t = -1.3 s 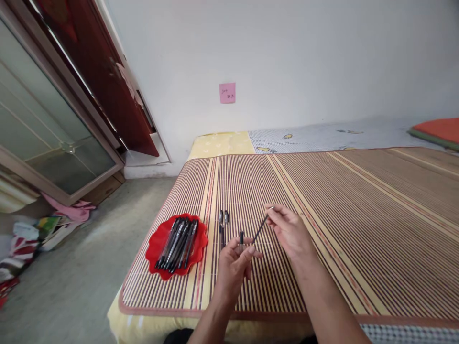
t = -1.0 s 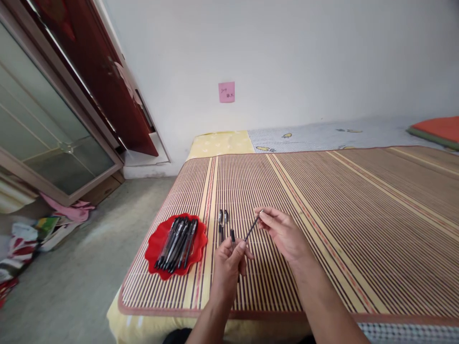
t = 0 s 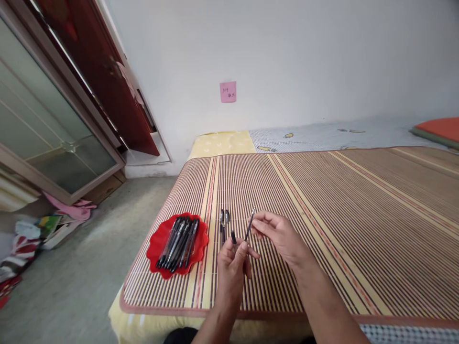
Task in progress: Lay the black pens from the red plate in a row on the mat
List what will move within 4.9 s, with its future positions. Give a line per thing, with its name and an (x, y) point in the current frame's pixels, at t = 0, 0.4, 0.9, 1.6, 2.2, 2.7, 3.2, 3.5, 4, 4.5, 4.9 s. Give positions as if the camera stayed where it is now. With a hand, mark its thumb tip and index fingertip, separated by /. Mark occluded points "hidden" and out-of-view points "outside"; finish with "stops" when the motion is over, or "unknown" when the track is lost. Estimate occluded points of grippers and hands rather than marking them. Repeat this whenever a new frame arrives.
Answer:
black pen: (235, 247) (206, 239) (229, 253) (228, 248) (226, 244) (227, 240) stops
thin pen refill: (249, 228) (244, 233) (245, 241) (233, 239) (232, 240) (239, 240) (232, 244) stops
left hand: (249, 239)/(247, 247) (205, 229)/(215, 230) (231, 234)/(228, 230) (228, 235)/(227, 238) (218, 236)/(224, 232) (226, 241)/(231, 235) (226, 242)/(234, 237) (229, 243)/(237, 243) (231, 243)/(237, 249) stops
right hand: (252, 221)/(251, 224) (239, 228)/(243, 232) (240, 233)/(244, 232) (228, 251)/(230, 244) (233, 242)/(233, 237) (244, 244)/(240, 240) (238, 252)/(233, 248) (237, 248)/(231, 244) (238, 249)/(236, 249) (243, 268)/(238, 256) (238, 263)/(235, 256)

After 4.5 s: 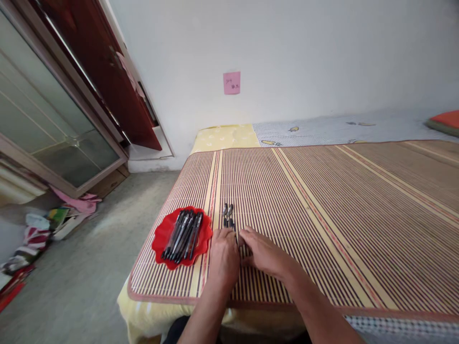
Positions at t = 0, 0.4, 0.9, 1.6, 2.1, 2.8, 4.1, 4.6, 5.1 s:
left hand: (234, 237)/(242, 244) (235, 237)/(242, 243) (209, 231)/(210, 216) (211, 232)/(210, 217) (212, 231)/(212, 219) (213, 230)/(212, 217) (217, 244)/(216, 267) (179, 232)/(179, 233) (189, 241)/(183, 248)
right hand: (246, 260)/(242, 249) (242, 255)/(239, 249) (239, 212)/(235, 211) (232, 211)/(228, 210) (226, 206)/(222, 209) (226, 209)/(222, 213) (246, 227)/(256, 244) unknown

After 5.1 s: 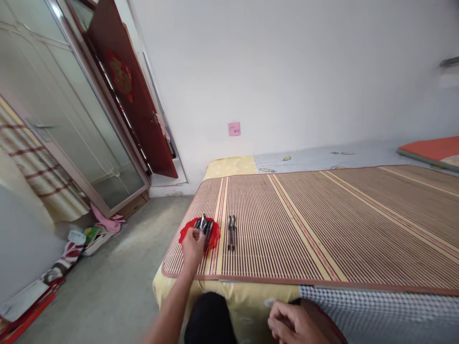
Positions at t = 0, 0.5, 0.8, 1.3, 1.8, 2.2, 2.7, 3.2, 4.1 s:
black pen: (201, 227) (238, 272) (251, 274) (250, 291) (256, 291) (261, 290) (261, 288) (262, 288) (253, 284)
pen cap: hidden hidden hidden (331, 232) (277, 270) (281, 270) (282, 267) (281, 270) (265, 245)
left hand: (207, 232)/(203, 236) (241, 278)/(237, 281) (253, 277)/(247, 282) (256, 288)/(252, 299) (265, 291)/(256, 285) (263, 287)/(264, 292) (267, 287)/(258, 286) (269, 287)/(263, 296) (254, 283)/(251, 292)
right hand: (265, 318)/(276, 334) (251, 259)/(243, 257) (250, 261)/(252, 267) (326, 225)/(326, 230) (258, 266)/(262, 275) (263, 268)/(265, 278) (264, 262)/(264, 270) (264, 266)/(263, 273) (267, 246)/(260, 244)

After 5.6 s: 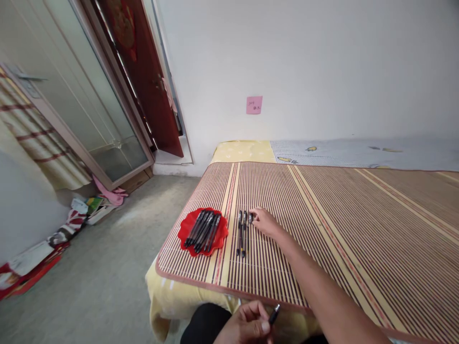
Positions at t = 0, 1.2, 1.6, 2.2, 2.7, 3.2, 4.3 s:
black pen: (271, 320) (274, 323) (274, 324) (273, 324) (258, 302) (265, 290) (263, 290)
left hand: (266, 324)/(264, 322) (269, 326)/(266, 325) (269, 326)/(267, 325) (270, 326)/(267, 325) (260, 298)/(257, 302) (263, 277)/(267, 298) (279, 291)/(270, 303)
right hand: (256, 221)/(247, 214) (257, 226)/(247, 221) (254, 239)/(244, 235) (252, 240)/(244, 236) (268, 245)/(263, 251) (267, 265)/(265, 273) (310, 245)/(302, 240)

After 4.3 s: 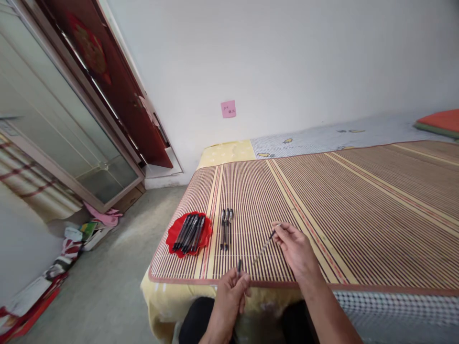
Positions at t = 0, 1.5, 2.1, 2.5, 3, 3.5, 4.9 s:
black pen: (240, 275) (236, 258) (235, 255) (238, 247) (236, 238) (234, 233) (235, 234)
thin pen refill: (263, 248) (251, 242) (248, 243) (244, 241) (239, 235) hidden hidden
left hand: (251, 272)/(247, 285) (249, 254)/(247, 260) (246, 250)/(244, 260) (240, 241)/(246, 253) (228, 250)/(231, 240) (234, 257)/(241, 243) (232, 252)/(240, 239)
right hand: (272, 228)/(269, 226) (253, 232)/(248, 235) (251, 228)/(246, 231) (237, 231)/(241, 239) (236, 219)/(240, 225) unknown

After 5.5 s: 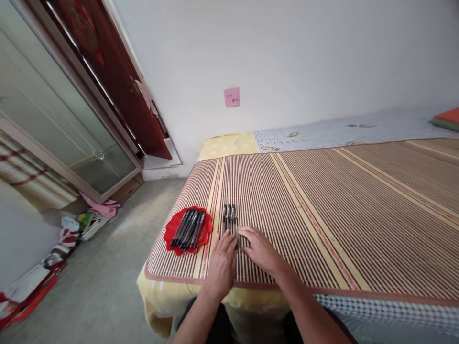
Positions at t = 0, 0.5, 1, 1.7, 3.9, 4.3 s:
black pen: hidden hidden hidden hidden (203, 248) (241, 281)
left hand: (233, 251)/(241, 238) (237, 252)/(244, 240) (233, 252)/(242, 240) (233, 252)/(242, 240) (203, 246)/(203, 254) (245, 299)/(238, 301)
right hand: (244, 246)/(234, 234) (250, 230)/(238, 219) (245, 227)/(236, 218) (245, 228)/(236, 218) outside (252, 269)/(247, 269)

